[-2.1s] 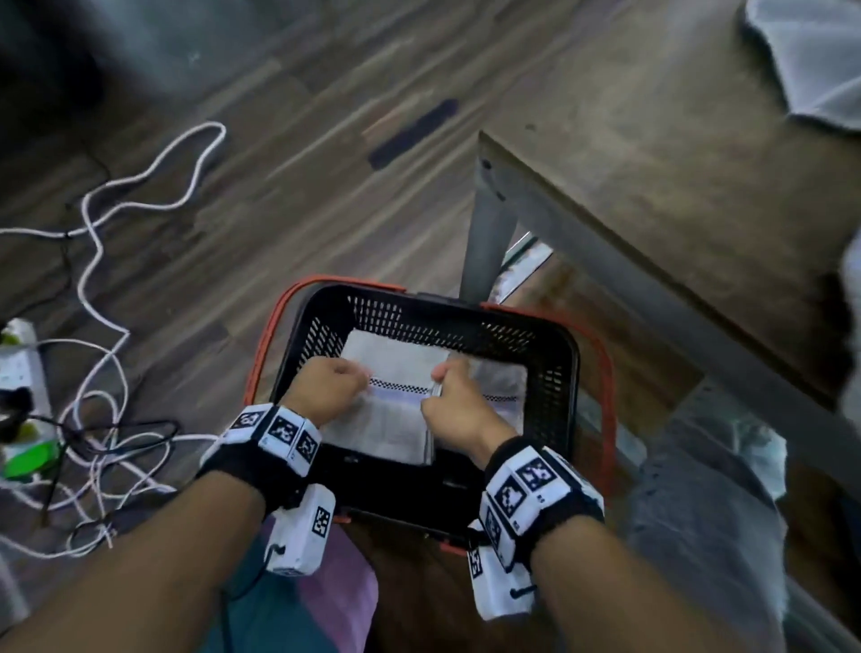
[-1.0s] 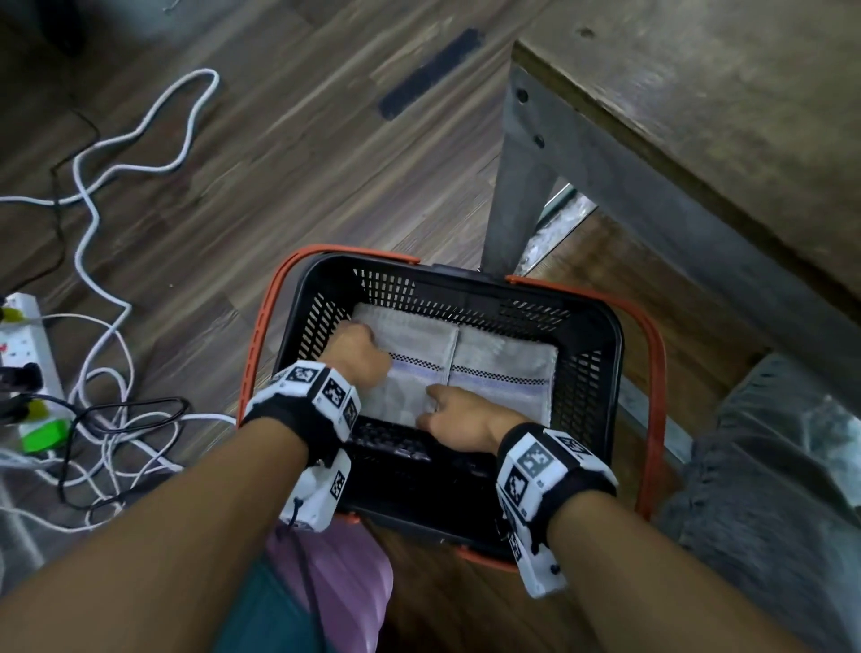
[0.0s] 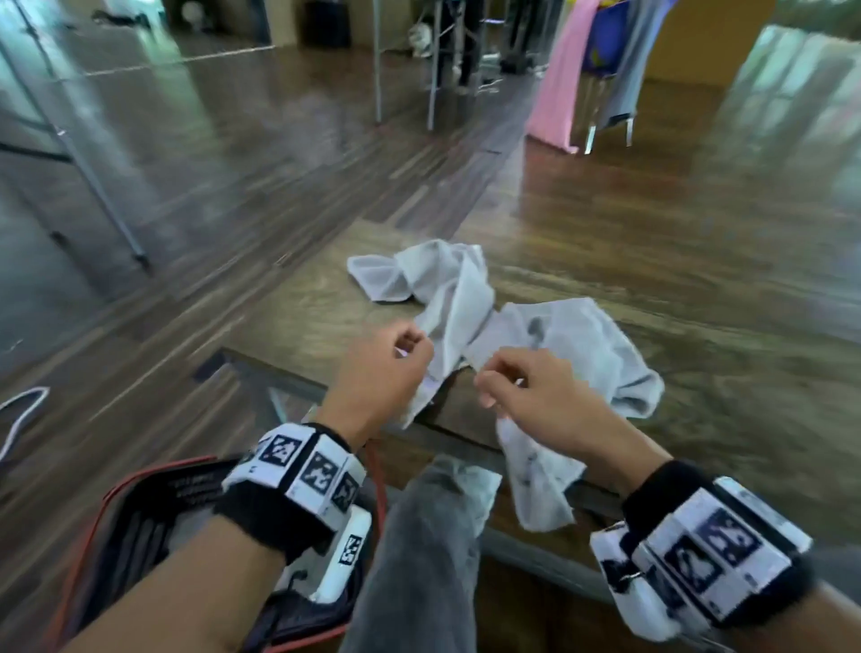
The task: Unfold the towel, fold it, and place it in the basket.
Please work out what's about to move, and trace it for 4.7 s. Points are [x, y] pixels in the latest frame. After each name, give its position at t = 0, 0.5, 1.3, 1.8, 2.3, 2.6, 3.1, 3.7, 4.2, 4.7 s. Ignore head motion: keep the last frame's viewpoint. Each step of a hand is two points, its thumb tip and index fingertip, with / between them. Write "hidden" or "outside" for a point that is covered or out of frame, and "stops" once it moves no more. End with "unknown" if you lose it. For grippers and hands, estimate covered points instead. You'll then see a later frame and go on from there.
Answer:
grey towel with checkered stripe: [572, 364] [568, 389] [698, 372] [682, 352] [715, 391] [700, 351] [749, 383] [724, 383] [706, 357] [672, 334]
left hand: [429, 342]/[429, 353] [627, 384]/[608, 401] [742, 277]/[711, 304] [769, 275]/[759, 295] outside/[821, 297] outside/[839, 198] outside outside [778, 220]/[780, 197] [776, 158]/[782, 170]
right hand: [482, 377]/[488, 397] [607, 435]/[620, 354] [815, 380]/[819, 354] [855, 348]/[852, 374] outside [857, 366]/outside outside outside outside outside

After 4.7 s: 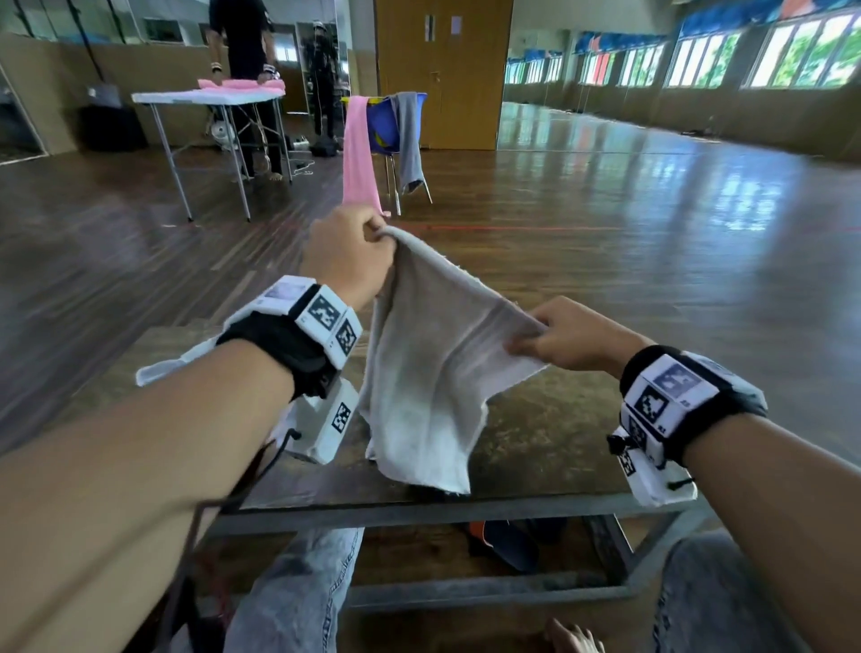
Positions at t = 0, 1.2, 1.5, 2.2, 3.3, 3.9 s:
grey towel with checkered stripe: [433, 357] [423, 373] [434, 368] [449, 362] [454, 269] [448, 272]
left hand: [384, 238]/[394, 244] [451, 307]/[449, 340] [459, 324]/[426, 344] [384, 302]/[374, 308] [428, 240]/[409, 257] [392, 230]/[390, 243]
right hand: [505, 346]/[529, 357] [461, 320]/[460, 282] [485, 304]/[479, 303] [571, 311]/[556, 312] [477, 253]/[478, 258] [522, 237]/[522, 237]

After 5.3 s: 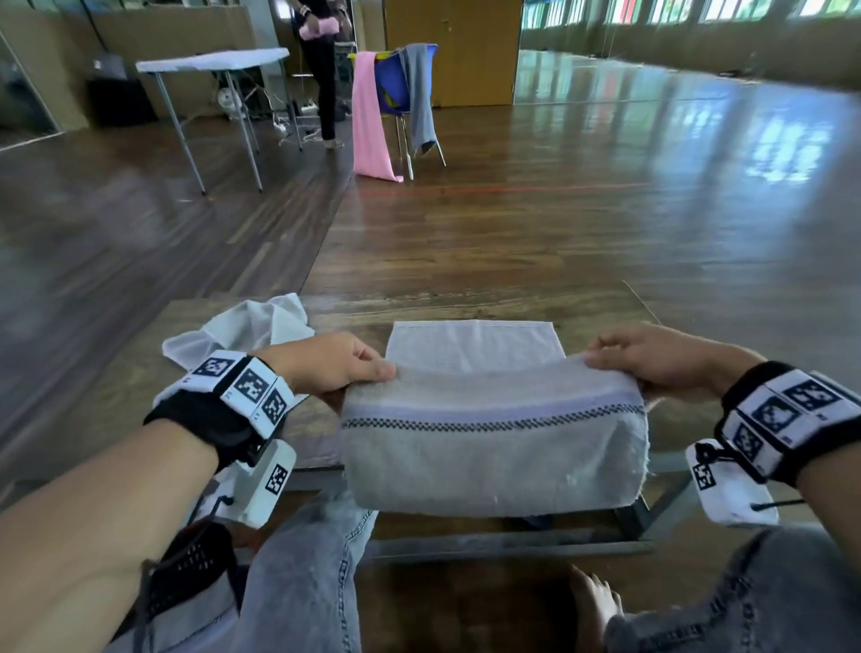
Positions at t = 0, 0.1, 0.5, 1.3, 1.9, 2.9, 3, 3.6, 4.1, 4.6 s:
grey towel with checkered stripe: [491, 424] [491, 409] [481, 393] [482, 405] [479, 395] [482, 354] [484, 351] [491, 349] [487, 370] [514, 383]
left hand: [399, 372]/[385, 397] [400, 345]/[384, 360] [405, 296]/[396, 303] [413, 323]/[410, 333] [404, 314]/[400, 308] [383, 276]/[382, 265] [384, 276]/[382, 257] [385, 281]/[386, 270] [380, 320]/[383, 321] [522, 308]/[523, 310]
right hand: [582, 361]/[589, 374] [574, 335]/[580, 349] [537, 300]/[545, 307] [539, 323]/[543, 334] [550, 308]/[545, 314] [590, 260]/[578, 263] [590, 255]/[580, 254] [602, 262]/[593, 253] [571, 303]/[568, 285] [532, 316]/[529, 298]

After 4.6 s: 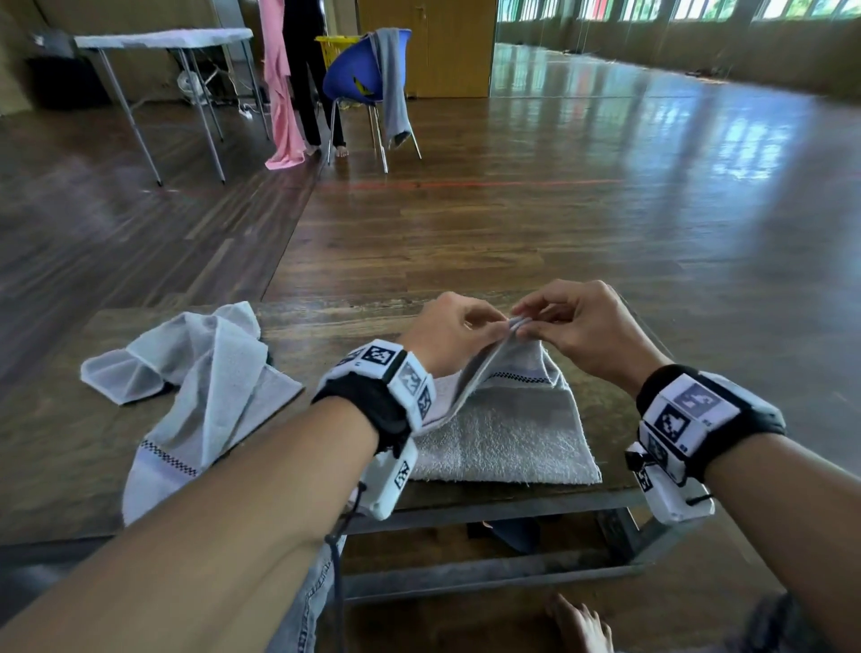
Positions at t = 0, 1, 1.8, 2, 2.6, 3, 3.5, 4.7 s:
grey towel with checkered stripe: [500, 415] [504, 413] [498, 396] [479, 393] [483, 378] [478, 328] [474, 298] [448, 410]
left hand: [509, 326]/[510, 327] [505, 317]/[509, 322] [471, 346]/[461, 345] [425, 343]/[417, 337] [353, 301]/[345, 299] [355, 212]/[355, 211] [350, 300]/[356, 298] [352, 377]/[347, 384]
right hand: [520, 335]/[516, 314] [518, 322]/[515, 298] [543, 288]/[554, 264] [572, 283]/[595, 259] [614, 263]/[634, 244] [631, 211]/[618, 209] [610, 310]/[606, 315] [524, 356]/[525, 362]

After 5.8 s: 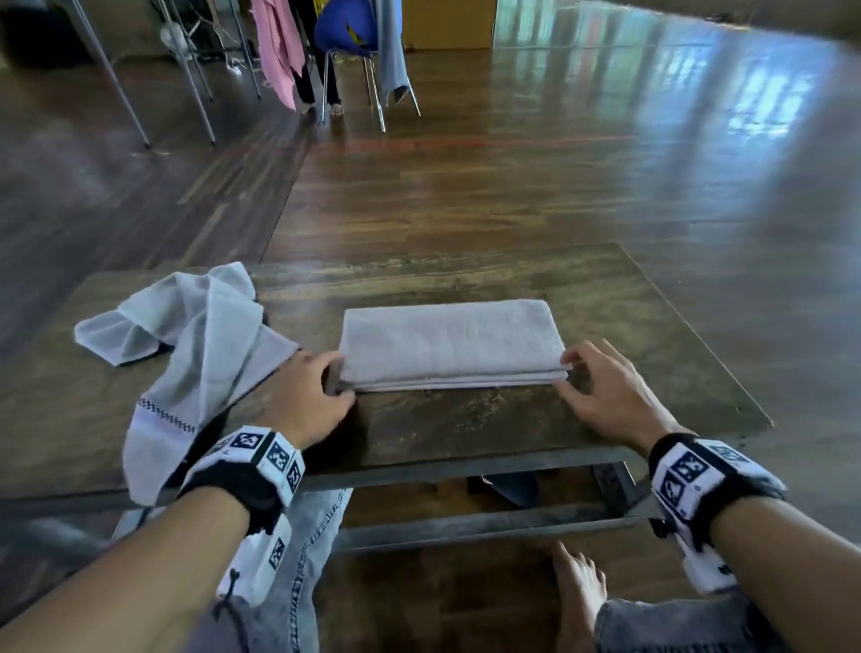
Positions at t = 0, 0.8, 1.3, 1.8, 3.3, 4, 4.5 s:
grey towel with checkered stripe: [452, 345] [452, 345] [452, 345] [456, 378] [447, 381] [448, 360] [462, 370]
left hand: [355, 394]/[349, 366] [343, 354]/[325, 382] [370, 368]/[364, 352] [446, 366]/[434, 374] [406, 373]/[378, 336] [411, 371]/[363, 365] [396, 425]/[391, 388]
right hand: [558, 385]/[562, 368] [587, 348]/[597, 368] [556, 358]/[550, 335] [484, 366]/[475, 360] [496, 367]/[542, 328] [453, 380]/[459, 342] [538, 432]/[496, 392]

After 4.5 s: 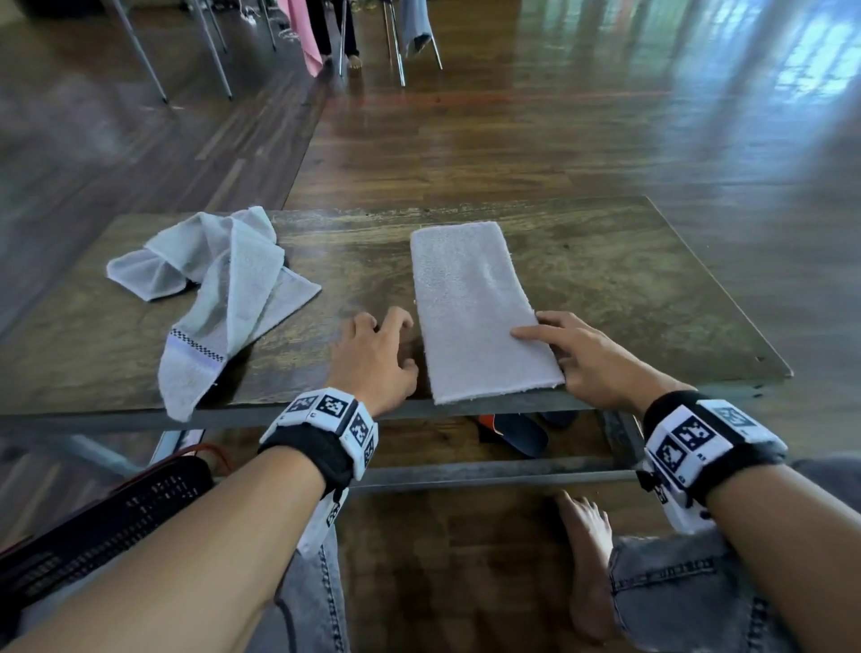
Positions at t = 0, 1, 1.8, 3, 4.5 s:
left hand: [411, 361]/[407, 326] [428, 299]/[436, 322] [439, 271]/[429, 284] [452, 265]/[445, 276] [464, 307]/[443, 276]
right hand: [551, 374]/[511, 334] [506, 339]/[506, 320] [533, 290]/[539, 306] [519, 266]/[518, 276] [488, 317]/[511, 283]

